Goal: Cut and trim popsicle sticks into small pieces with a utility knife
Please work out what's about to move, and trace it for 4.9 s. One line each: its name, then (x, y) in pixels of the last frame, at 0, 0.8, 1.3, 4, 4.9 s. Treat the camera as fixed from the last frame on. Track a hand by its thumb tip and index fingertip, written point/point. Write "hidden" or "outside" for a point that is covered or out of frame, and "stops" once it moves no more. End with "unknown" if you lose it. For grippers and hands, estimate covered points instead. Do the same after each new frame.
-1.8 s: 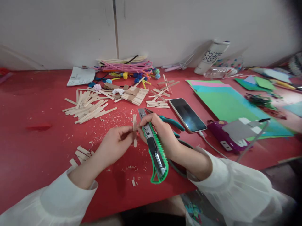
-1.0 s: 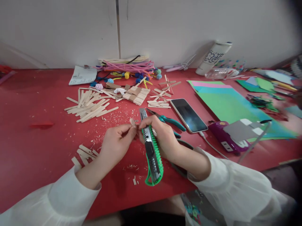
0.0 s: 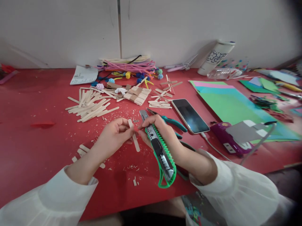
green utility knife: (159, 149) (154, 149) (165, 140) hidden (174, 139)
wooden popsicle stick: (134, 135) (132, 127) (128, 122) hidden (133, 141)
left hand: (138, 129)/(132, 129) (135, 127)/(133, 132) (129, 121)/(128, 130) (126, 130)/(125, 132) (128, 175)/(137, 149)
right hand: (141, 133)/(145, 128) (140, 137)/(140, 132) (142, 127)/(148, 123) unknown

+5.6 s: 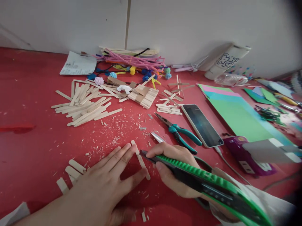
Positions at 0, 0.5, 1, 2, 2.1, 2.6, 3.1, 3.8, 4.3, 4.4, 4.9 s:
green utility knife: (205, 184) (197, 181) (204, 185) (196, 187) (192, 191) (205, 169) (209, 186) (200, 188) (199, 157) (200, 177) (198, 179)
left hand: (129, 210)/(148, 173) (130, 210)/(149, 170) (128, 219)/(146, 172) (136, 218)/(145, 167) (141, 220)/(146, 168) (132, 221)/(144, 167) (133, 223)/(144, 169) (138, 218)/(145, 168) (133, 216)/(145, 169) (133, 216)/(144, 170) (134, 216)/(146, 168)
right hand: (159, 163)/(150, 162) (153, 164)/(148, 160) (165, 165)/(156, 165) (155, 163)/(146, 166) (154, 164)/(145, 168) (157, 153)/(151, 156) (156, 162)/(149, 163) (155, 165)/(148, 165) (156, 151)/(151, 156) (162, 158)/(153, 159) (156, 161)/(149, 163)

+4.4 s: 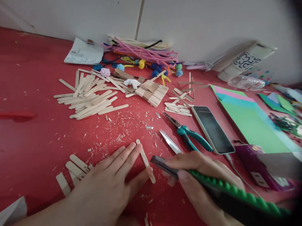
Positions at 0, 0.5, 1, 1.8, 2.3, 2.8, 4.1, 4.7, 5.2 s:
green utility knife: (222, 193) (218, 194) (205, 203) (226, 197) (224, 197) (224, 198) (219, 200) (208, 149) (222, 193)
right hand: (172, 163)/(163, 164) (165, 166)/(157, 167) (164, 171)/(157, 174) (166, 165)/(158, 166) (164, 166)/(156, 165) (164, 166)/(157, 167) (162, 167)/(155, 167) (162, 148)/(158, 153) (161, 163)/(155, 165)

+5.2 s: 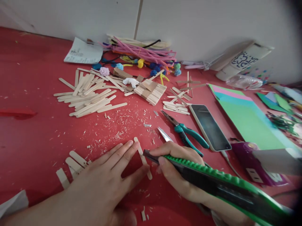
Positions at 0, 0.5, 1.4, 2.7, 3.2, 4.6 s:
green utility knife: (215, 184) (211, 188) (197, 139) (192, 194) (201, 145) (189, 114)
left hand: (126, 213)/(146, 167) (127, 213)/(147, 167) (136, 218)/(147, 168) (132, 216)/(147, 168) (134, 214)/(150, 166) (144, 152)/(143, 156)
right hand: (158, 158)/(152, 160) (159, 160)/(153, 161) (153, 142)/(151, 147) (155, 167)/(147, 167) (158, 142)/(155, 147) (163, 113)/(161, 117)

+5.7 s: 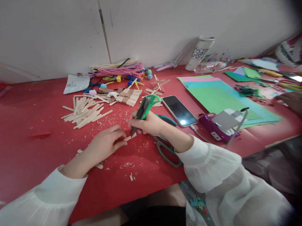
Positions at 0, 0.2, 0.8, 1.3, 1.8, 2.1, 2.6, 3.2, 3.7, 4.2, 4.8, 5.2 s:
green utility knife: (143, 112) (141, 114) (139, 117) (137, 116) (148, 117) (147, 115) (148, 111) (134, 122) (131, 126) (134, 122) (131, 121) (143, 108)
wooden popsicle stick: (127, 139) (128, 139) (126, 139) (128, 138) (124, 140) (119, 124) (119, 118) (123, 119) (123, 121) (120, 118) (123, 123) (122, 124)
left hand: (125, 140)/(124, 140) (124, 140)/(124, 142) (124, 137)/(124, 139) (125, 135)/(124, 138) (121, 137)/(118, 139) (117, 124)/(115, 125) (116, 124)/(117, 126) (122, 130)/(124, 125) (123, 130)/(124, 127) (121, 125)/(120, 126) (123, 131)/(124, 133) (124, 130)/(121, 134)
right hand: (130, 122)/(132, 126) (129, 126)/(131, 130) (128, 129)/(130, 133) (128, 129)/(130, 134) (130, 118)/(131, 120) (129, 117)/(126, 119) (132, 112)/(130, 111) (125, 126)/(127, 123) (125, 128)/(126, 125) (125, 124)/(128, 122) (120, 128)/(126, 128) (124, 114)/(132, 122)

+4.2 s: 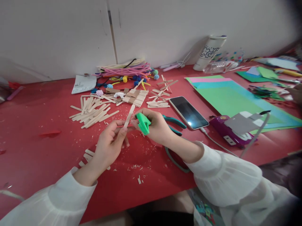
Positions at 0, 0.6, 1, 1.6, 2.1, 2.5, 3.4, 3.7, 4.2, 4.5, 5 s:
green utility knife: (143, 123) (140, 122) (153, 109) (168, 112) (153, 113) (151, 116) (151, 119) (152, 117) (149, 128) (152, 136) (153, 135)
wooden popsicle stick: (129, 119) (132, 123) (131, 124) (126, 129) (131, 136) (130, 135) (122, 132) (122, 132) (122, 134) (124, 134) (126, 131)
left hand: (130, 126)/(129, 127) (131, 132)/(132, 134) (132, 132)/(130, 135) (125, 128)/(122, 138) (130, 130)/(130, 140) (128, 131)/(128, 133) (116, 128)/(119, 122) (121, 114)/(123, 113) (119, 141)/(121, 127) (121, 145)/(124, 127) (125, 142)/(126, 126)
right hand: (134, 125)/(137, 123) (129, 129)/(135, 129) (133, 115)/(141, 123) (144, 109)/(143, 120) (132, 121)/(133, 122) (131, 122)/(132, 124) (133, 120)/(132, 121) (134, 118)/(133, 118) (134, 128)/(128, 126) (135, 134)/(128, 128) (136, 133)/(128, 127)

